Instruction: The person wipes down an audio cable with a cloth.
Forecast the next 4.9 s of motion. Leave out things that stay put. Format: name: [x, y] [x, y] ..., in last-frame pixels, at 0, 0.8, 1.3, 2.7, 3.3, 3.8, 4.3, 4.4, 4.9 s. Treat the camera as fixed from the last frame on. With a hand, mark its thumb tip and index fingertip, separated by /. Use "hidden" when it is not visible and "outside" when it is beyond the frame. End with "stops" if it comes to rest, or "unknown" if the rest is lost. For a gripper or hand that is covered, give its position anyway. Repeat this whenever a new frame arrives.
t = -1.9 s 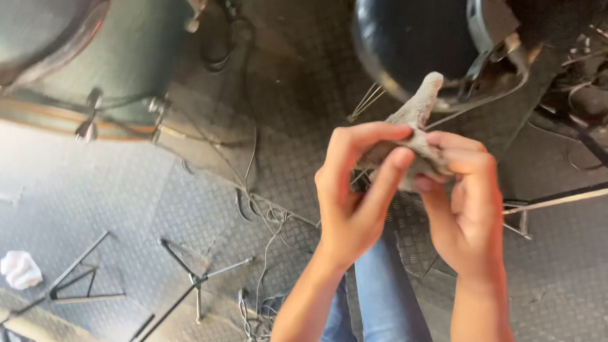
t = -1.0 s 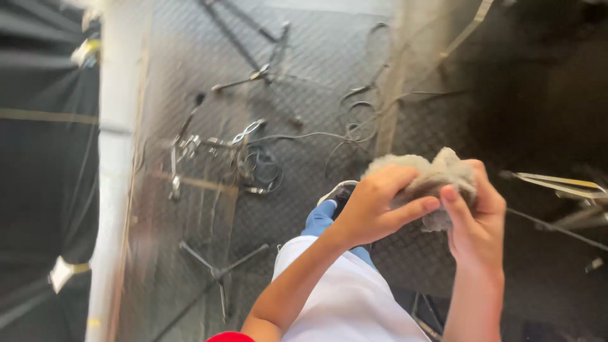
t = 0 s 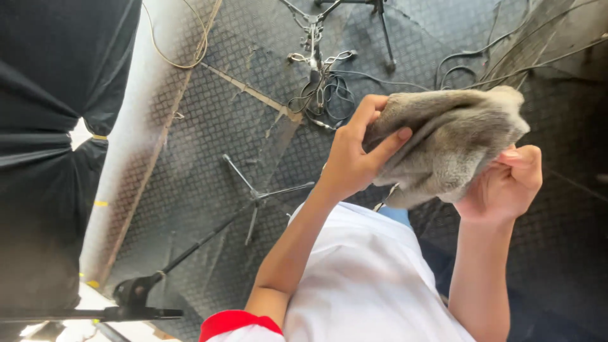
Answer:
grey cleaning cloth: [448, 143] [396, 149] [390, 164] [371, 165] [380, 173] [406, 178] [418, 186] [405, 189] [421, 194]
left hand: [408, 130]/[397, 104] [370, 164]/[373, 146] [377, 157]/[373, 154] [366, 153]/[367, 146] [367, 171]/[359, 161] [391, 185]/[390, 181] [414, 197]/[413, 173] [425, 199]/[407, 179] [439, 206]/[422, 191]
right hand: [514, 150]/[484, 133] [429, 163]/[436, 151] [395, 171]/[404, 130] [375, 177]/[389, 158] [372, 185]/[375, 168] [402, 194]/[404, 166] [433, 210]/[423, 169] [426, 232]/[417, 181] [442, 206]/[439, 185]

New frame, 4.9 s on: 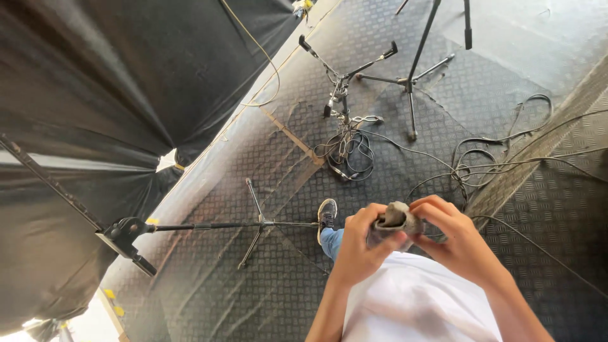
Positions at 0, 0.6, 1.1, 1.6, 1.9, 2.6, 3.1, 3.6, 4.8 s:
grey cleaning cloth: [394, 223] [403, 205] [398, 220] [398, 203] [395, 219] [401, 224] [407, 216] [411, 221] [414, 219]
left hand: [405, 234]/[395, 220] [412, 228]/[395, 191] [407, 225]/[406, 204] [399, 208]/[366, 177] [395, 214]/[377, 188] [406, 218]/[393, 205] [418, 235]/[390, 185] [414, 225]/[404, 198] [406, 222]/[412, 197]
right hand: [411, 241]/[411, 219] [412, 230]/[419, 211] [410, 229]/[410, 203] [416, 214]/[425, 202] [408, 233]/[394, 198] [413, 208]/[420, 177] [418, 219]/[422, 193] [405, 240]/[402, 191] [397, 238]/[435, 191]

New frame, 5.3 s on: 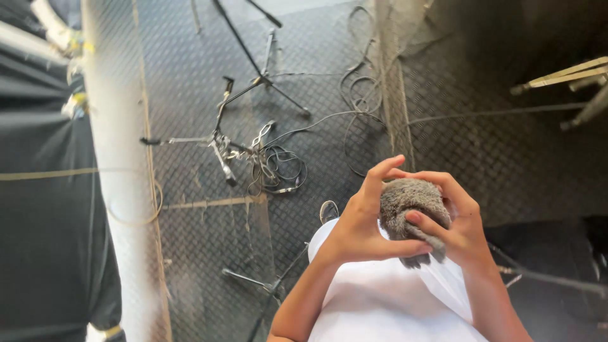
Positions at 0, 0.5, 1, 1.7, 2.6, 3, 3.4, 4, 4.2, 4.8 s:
grey cleaning cloth: [413, 211] [435, 222] [460, 197] [414, 204] [402, 134] [364, 89] [331, 105] [319, 140] [319, 142] [326, 146]
black audio cable with purple-banded plug: [283, 171] [283, 171] [283, 171] [283, 171] [283, 171] [283, 171] [283, 171] [283, 171] [283, 171] [309, 146]
left hand: [426, 250]/[397, 161] [443, 239]/[433, 188] [482, 229]/[454, 178] [437, 210]/[368, 188] [420, 154]/[373, 126] [382, 103]/[336, 91] [339, 112]/[315, 107] [323, 145]/[311, 138] [322, 147]/[310, 141] [320, 159]/[314, 157]
right hand: [409, 214]/[415, 179] [424, 264]/[452, 196] [460, 213]/[459, 177] [423, 191]/[380, 195] [401, 138]/[384, 131] [356, 94]/[350, 92] [328, 108]/[322, 108] [319, 145]/[315, 141] [319, 147]/[316, 143] [325, 151]/[321, 147]

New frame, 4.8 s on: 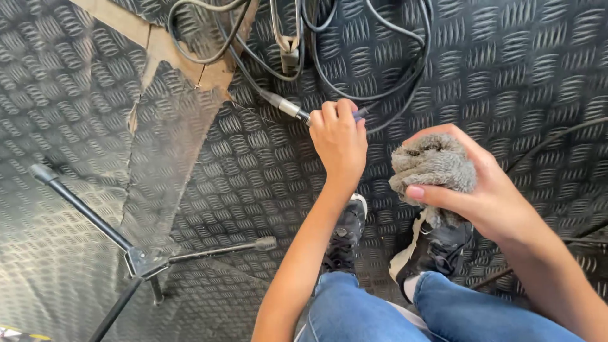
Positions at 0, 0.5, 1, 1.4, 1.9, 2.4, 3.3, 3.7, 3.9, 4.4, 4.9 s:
grey cleaning cloth: [433, 171] [441, 179] [482, 213] [597, 190] [556, 192] outside [516, 189] outside [562, 158] [432, 170] [413, 191]
black audio cable with purple-banded plug: [366, 85] [411, 110] [437, 135] [409, 128] [428, 139] [436, 150] [407, 141] [406, 145] [402, 131] [401, 124] [391, 158]
left hand: [364, 122]/[352, 108] [411, 161]/[400, 142] [435, 203]/[432, 177] [424, 199]/[423, 193] [477, 229]/[466, 181] [474, 226]/[466, 207] [446, 218]/[444, 186] [448, 189]/[440, 192] [400, 154]/[417, 186] [350, 151]/[405, 111] [404, 149]/[422, 118]
right hand: [412, 193]/[409, 149] [419, 202]/[419, 154] [459, 258]/[436, 167] outside/[584, 131] [483, 210]/[515, 138] outside [473, 229]/[466, 150] outside/[604, 82] [541, 167]/[518, 125] [400, 186]/[436, 113] [387, 202]/[406, 154]

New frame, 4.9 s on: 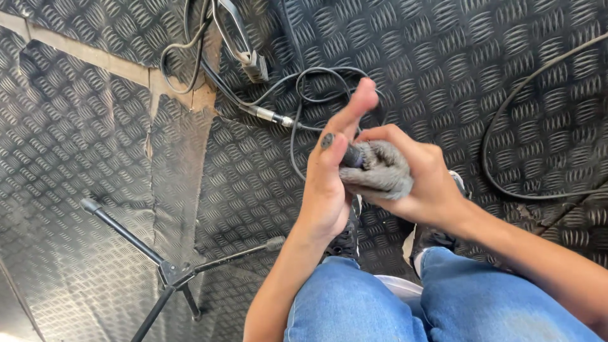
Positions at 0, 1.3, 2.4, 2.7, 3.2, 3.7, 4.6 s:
grey cleaning cloth: [378, 171] [438, 187] [447, 224] [461, 191] [431, 220] [492, 218] hidden
black audio cable with purple-banded plug: [337, 143] [376, 183] [377, 186] [366, 187] [372, 207] [338, 216] hidden
left hand: [337, 131]/[364, 97] [356, 165]/[350, 204] [410, 185]/[375, 208] [310, 156]/[315, 188] [363, 187]/[330, 224] [220, 188]/[245, 215] unknown
right hand: [357, 186]/[363, 136] [420, 202]/[408, 160] [425, 234]/[421, 173] [446, 210]/[434, 157] [417, 237]/[404, 174] [485, 241]/[452, 192] unknown

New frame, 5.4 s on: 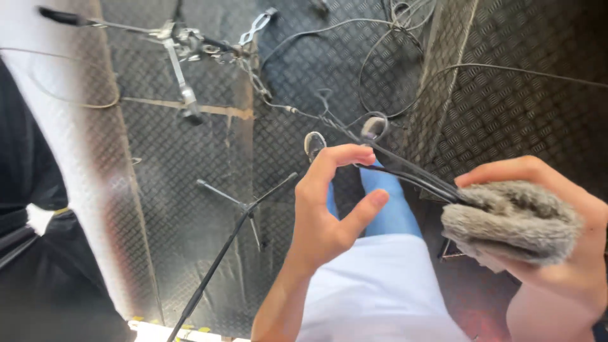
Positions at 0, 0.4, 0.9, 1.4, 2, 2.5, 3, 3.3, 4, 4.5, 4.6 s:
grey cleaning cloth: [511, 223] [455, 307] [489, 206] outside [389, 262] outside outside outside outside outside outside
black audio cable with purple-banded plug: [413, 178] [377, 321] [312, 270] outside [276, 334] outside outside outside outside outside outside
left hand: [383, 193]/[365, 158] [388, 333]/[368, 339] outside outside outside outside outside outside outside outside outside
right hand: [476, 246]/[475, 183] [418, 334]/[391, 266] [465, 244]/[454, 194] outside/[395, 305] [380, 281]/[359, 255] outside outside/[429, 282] outside/[361, 321] outside/[370, 309] outside/[442, 284] outside

